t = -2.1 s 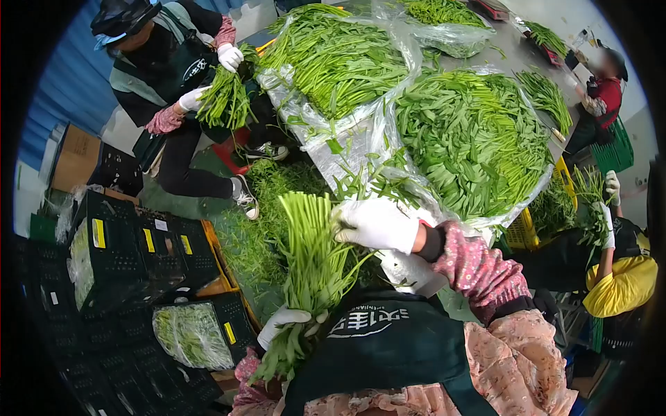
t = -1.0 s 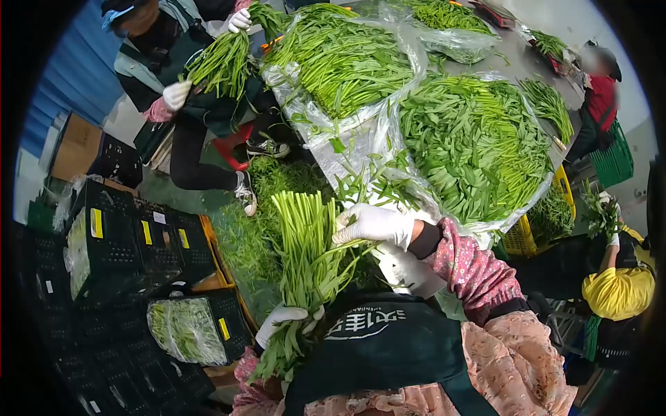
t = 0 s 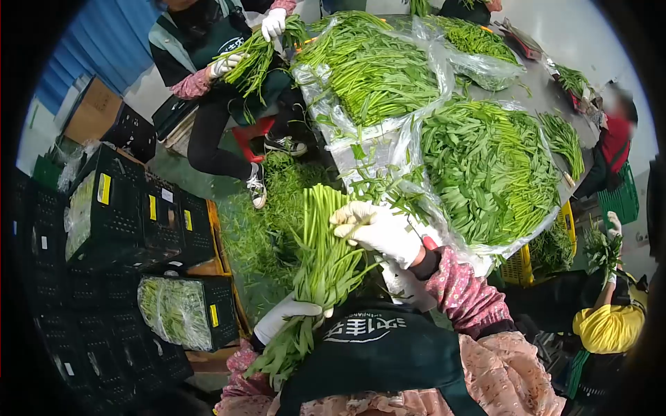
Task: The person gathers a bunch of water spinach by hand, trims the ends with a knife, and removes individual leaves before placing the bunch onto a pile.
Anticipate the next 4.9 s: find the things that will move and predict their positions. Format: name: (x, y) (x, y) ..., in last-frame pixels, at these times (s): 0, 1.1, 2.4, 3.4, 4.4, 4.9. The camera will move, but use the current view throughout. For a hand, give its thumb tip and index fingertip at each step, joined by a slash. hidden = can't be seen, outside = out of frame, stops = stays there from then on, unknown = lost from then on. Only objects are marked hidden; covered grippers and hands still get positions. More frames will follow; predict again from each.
bunch of water spinach: (318, 279) (318, 273) (325, 265) (336, 279) (328, 282) (315, 282)
left hand: (317, 309)/(329, 294) (321, 307)/(321, 282) (323, 298)/(309, 268) (335, 309)/(320, 278) (326, 310)/(306, 278) (318, 306)/(299, 272)
right hand: (337, 229)/(337, 224) (395, 192)/(389, 182) (360, 234)/(360, 238) (371, 249)/(375, 233) (361, 248)/(369, 238) (332, 264)/(341, 251)

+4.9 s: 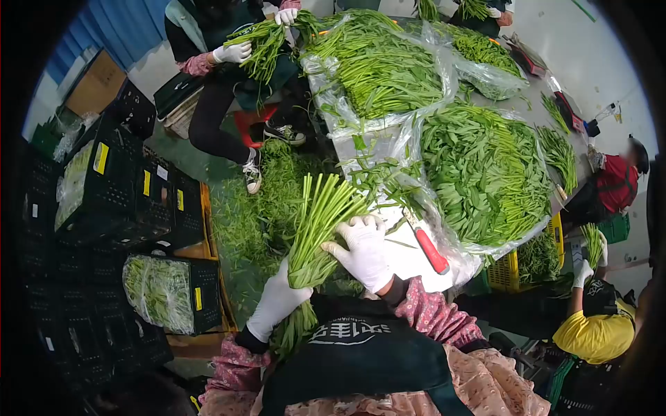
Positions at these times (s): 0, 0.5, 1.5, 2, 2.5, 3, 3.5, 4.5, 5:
bunch of water spinach: (309, 262) (302, 254) (313, 252) (315, 247) (309, 232) (283, 196) (315, 205) (269, 221) (245, 198)
left hand: (310, 288)/(293, 253) (298, 282)/(285, 252) (310, 277)/(288, 237) (302, 273)/(287, 234) (296, 255)/(284, 213) (286, 215)/(287, 194) (307, 232)/(298, 200) (258, 245)/(272, 241) (241, 198)/(249, 197)
right hand: (327, 245)/(338, 232) (412, 178)/(416, 176) (343, 225)/(349, 214) (421, 173)/(419, 177) (412, 175)/(418, 169) (333, 224)/(331, 220) (398, 153)/(399, 154) (398, 160)/(403, 141) (316, 207)/(309, 217)

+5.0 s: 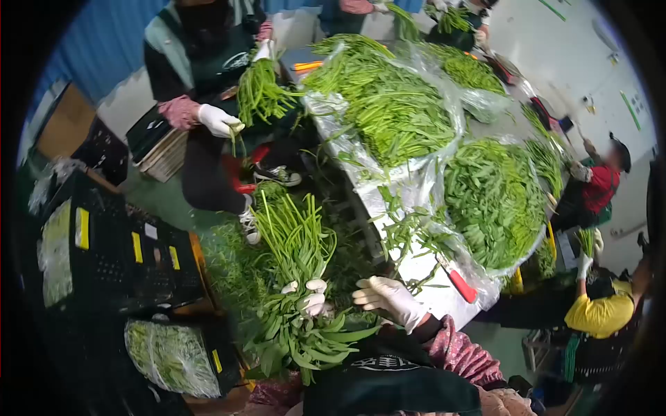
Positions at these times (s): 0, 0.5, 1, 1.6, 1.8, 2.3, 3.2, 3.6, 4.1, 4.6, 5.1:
bunch of water spinach: (300, 285) (356, 277) (381, 253) (351, 261) (356, 264) (334, 279) (354, 283) (345, 288) (335, 291) (347, 293) (345, 291)
left hand: (292, 284)/(306, 285) (348, 302)/(372, 306) (387, 283)/(373, 238) (359, 281)/(343, 249) (358, 291)/(348, 250) (331, 305)/(317, 261) (337, 309)/(344, 262) (330, 311)/(334, 266) (331, 317)/(331, 290) (343, 323)/(351, 289) (348, 318)/(349, 285)
right hand: (372, 277)/(359, 284) (377, 271)/(338, 261) (371, 256)/(367, 244) (383, 268)/(399, 240) (364, 262)/(369, 252) (398, 230)/(404, 215) (370, 250)/(372, 261) (386, 240)/(390, 251) (435, 210)/(453, 188) (403, 247)/(403, 245) (370, 273)/(378, 263)

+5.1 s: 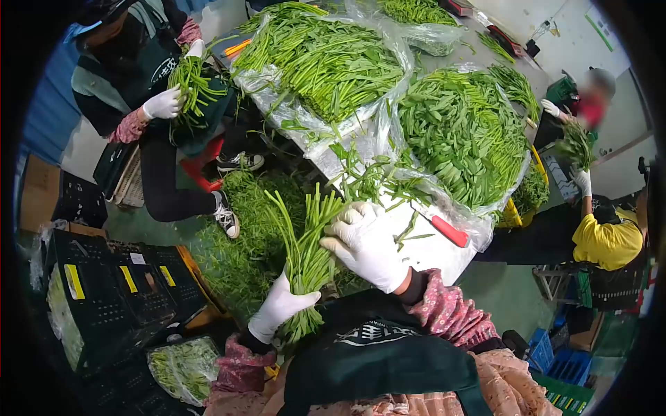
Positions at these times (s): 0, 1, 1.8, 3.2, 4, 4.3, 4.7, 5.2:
bunch of water spinach: (307, 268) (303, 250) (300, 266) (310, 265) (285, 251) (282, 259) (287, 256) (290, 261)
left hand: (320, 296)/(315, 260) (318, 278)/(313, 252) (307, 296)/(312, 273) (318, 294)/(326, 274) (290, 280)/(297, 260) (284, 287)/(298, 270) (284, 284)/(304, 272) (287, 291)/(303, 275)
right hand: (327, 244)/(333, 230) (333, 233)/(341, 216) (410, 152)/(418, 140) (354, 206)/(353, 196) (308, 232)/(311, 218) (406, 155)/(399, 166) (333, 215)/(339, 210) (360, 198)/(365, 185)

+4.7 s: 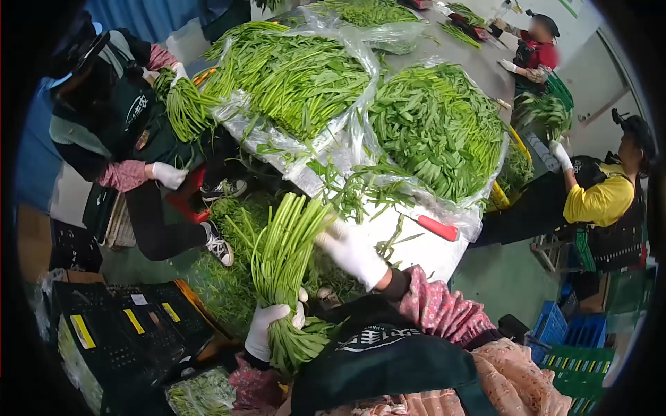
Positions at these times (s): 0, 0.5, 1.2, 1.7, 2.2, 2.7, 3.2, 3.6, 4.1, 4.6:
bunch of water spinach: (281, 281) (285, 284) (295, 290) (308, 291) (299, 296) (297, 290) (296, 286) (295, 288) (279, 287) (278, 289)
left hand: (283, 308)/(300, 293) (287, 313)/(300, 296) (302, 319)/(310, 298) (315, 320)/(318, 303) (304, 318)/(310, 301) (306, 316)/(309, 299) (309, 309)/(307, 285) (301, 315)/(300, 294) (281, 308)/(295, 292) (266, 305)/(296, 295)
right hand: (319, 234)/(324, 228) (343, 213)/(345, 199) (335, 257)/(332, 238) (338, 252)/(336, 252) (405, 186)/(400, 180) (331, 239)/(333, 234) (314, 264)/(326, 249) (374, 213)/(379, 208) (344, 213)/(353, 206) (311, 249)/(307, 236)

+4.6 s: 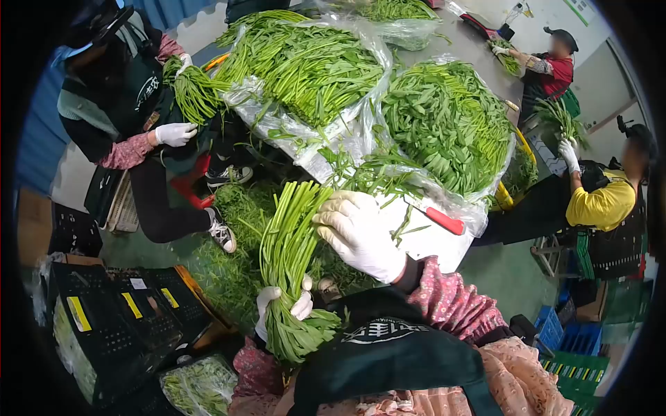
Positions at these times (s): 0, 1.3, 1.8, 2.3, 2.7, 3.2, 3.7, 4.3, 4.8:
bunch of water spinach: (287, 270) (294, 277) (305, 273) (312, 266) (319, 261) (283, 265) (302, 269) (312, 274) (307, 281)
left hand: (273, 287)/(304, 279) (281, 294)/(311, 283) (297, 287)/(325, 286) (307, 283)/(333, 279) (315, 279)/(342, 279) (269, 280)/(302, 280) (304, 292)/(319, 279) (322, 299)/(327, 277) (320, 302)/(320, 287)
right hand: (324, 230)/(321, 217) (375, 209)/(374, 194) (343, 224)/(349, 207) (333, 237)/(337, 199) (342, 217)/(344, 205) (374, 174)/(379, 165) (318, 232)/(324, 214) (354, 212)/(358, 205) (334, 247)/(338, 230)

